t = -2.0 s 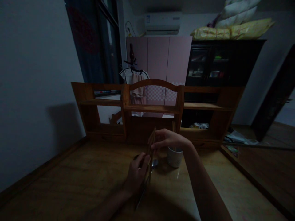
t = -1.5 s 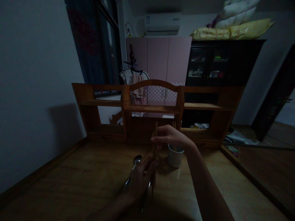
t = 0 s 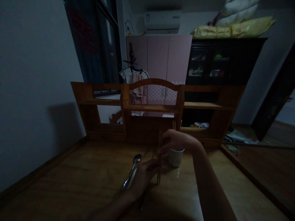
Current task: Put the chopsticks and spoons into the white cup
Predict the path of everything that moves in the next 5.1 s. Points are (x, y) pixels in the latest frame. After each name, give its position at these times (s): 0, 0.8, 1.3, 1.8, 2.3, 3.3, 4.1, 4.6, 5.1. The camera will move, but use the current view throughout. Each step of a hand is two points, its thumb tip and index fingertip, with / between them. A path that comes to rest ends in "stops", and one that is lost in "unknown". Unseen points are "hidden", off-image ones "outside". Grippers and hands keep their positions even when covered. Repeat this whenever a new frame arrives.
left hand: (161, 168)/(163, 166) (164, 170)/(167, 168) (164, 170)/(166, 169) (164, 170)/(166, 167) (165, 171)/(166, 172) (165, 173)/(160, 177) (164, 179)/(158, 179) (164, 171)/(162, 171) (164, 170)/(165, 169)
right hand: (161, 154)/(161, 152) (164, 150)/(160, 147) (163, 148)/(160, 147) (162, 147)/(160, 147) (162, 147)/(161, 148) (163, 145)/(164, 146) stops

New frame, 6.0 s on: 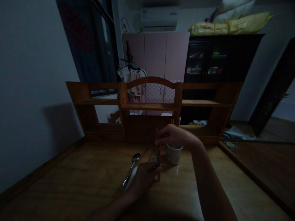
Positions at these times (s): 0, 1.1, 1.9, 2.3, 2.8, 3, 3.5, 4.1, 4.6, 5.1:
light wooden chopsticks: (158, 155) (158, 154) (186, 125) (180, 133) (178, 137) stops
dark wooden chopsticks: hidden hidden (149, 159) (149, 159) (149, 159) (149, 159) (149, 159) (149, 159) (139, 169) (127, 175)
left hand: (162, 168)/(162, 167) (163, 168)/(165, 166) (166, 177)/(167, 171) (166, 178)/(168, 172) (166, 177)/(168, 173) (166, 176)/(168, 174) (165, 175)/(168, 173) (151, 161)/(149, 156) (149, 162)/(148, 157) (146, 163)/(144, 159)
right hand: (157, 144)/(159, 146) (158, 147)/(158, 147) (188, 118)/(189, 120) (179, 128)/(181, 132) (178, 129)/(181, 133) (179, 130)/(180, 133) (178, 132)/(180, 135) (185, 121)/(190, 130) (185, 118)/(188, 125) (184, 116)/(187, 124)

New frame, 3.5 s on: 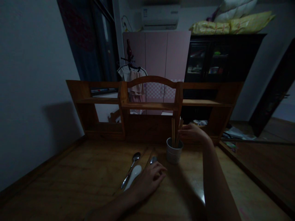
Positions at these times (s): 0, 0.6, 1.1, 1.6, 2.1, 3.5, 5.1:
dark wooden chopsticks: (149, 160) (149, 160) (139, 168) (127, 174) (127, 174) (131, 168) (136, 159)
left hand: (165, 175)/(168, 173) (151, 160)/(149, 155) (149, 162)/(149, 156) (146, 162)/(144, 158) (146, 164)/(143, 161) (144, 161)/(145, 159) unknown
right hand: (179, 131)/(181, 135) (186, 121)/(190, 130) (186, 117)/(189, 125) (185, 115)/(187, 124) (185, 116)/(187, 123) (186, 115)/(187, 123) (143, 160)/(138, 155)

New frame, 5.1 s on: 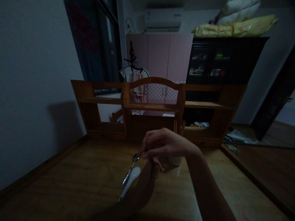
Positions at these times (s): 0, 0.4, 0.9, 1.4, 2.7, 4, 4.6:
dark wooden chopsticks: (149, 158) (160, 154) (161, 154) (161, 153) (164, 151) hidden (186, 138)
right hand: (147, 160)/(143, 155) (160, 139)/(158, 137) (162, 143)/(160, 141) (162, 143)/(160, 142) (165, 143)/(161, 140) unknown

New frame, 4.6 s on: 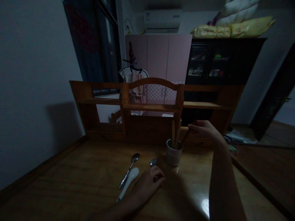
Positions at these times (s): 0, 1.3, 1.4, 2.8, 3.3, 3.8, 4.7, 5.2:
dark wooden chopsticks: (184, 138) (184, 139) (184, 139) (182, 140) (188, 131) stops
left hand: (164, 179)/(165, 179) (163, 179)/(165, 181) (162, 179)/(164, 180) (162, 177)/(164, 180) (160, 175)/(163, 178) (149, 171)/(153, 165) (151, 161)/(154, 160) (151, 161)/(156, 161)
right hand: (188, 125)/(190, 128) (187, 127)/(189, 132) (191, 120)/(194, 120) (183, 124)/(180, 125) (187, 119)/(185, 114) (192, 112)/(187, 110) (158, 140)/(154, 137) (156, 155)/(147, 149)

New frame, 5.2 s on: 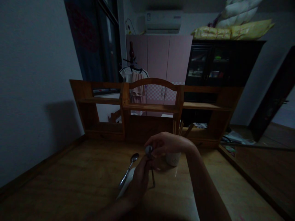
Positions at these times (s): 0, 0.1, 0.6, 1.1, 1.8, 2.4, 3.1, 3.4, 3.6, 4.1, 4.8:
slim metal spoon: (151, 165) (152, 165) (153, 166) (153, 168) (179, 124) (174, 137) (170, 142) (170, 142) (171, 143) (169, 143) (167, 143)
left hand: (151, 160)/(155, 161) (151, 162)/(156, 163) (155, 166)/(159, 165) (156, 168)/(160, 175) (159, 169)/(162, 165) (159, 172)/(160, 163) (159, 168)/(162, 166) stops
right hand: (155, 155)/(147, 149) (156, 155)/(147, 149) (155, 154)/(149, 153) (150, 150)/(152, 152) (191, 109)/(188, 113) (168, 125)/(170, 129) (164, 134)/(168, 138) (165, 132)/(169, 136) (166, 132)/(169, 135) (166, 135)/(167, 138) (167, 142)/(165, 142)

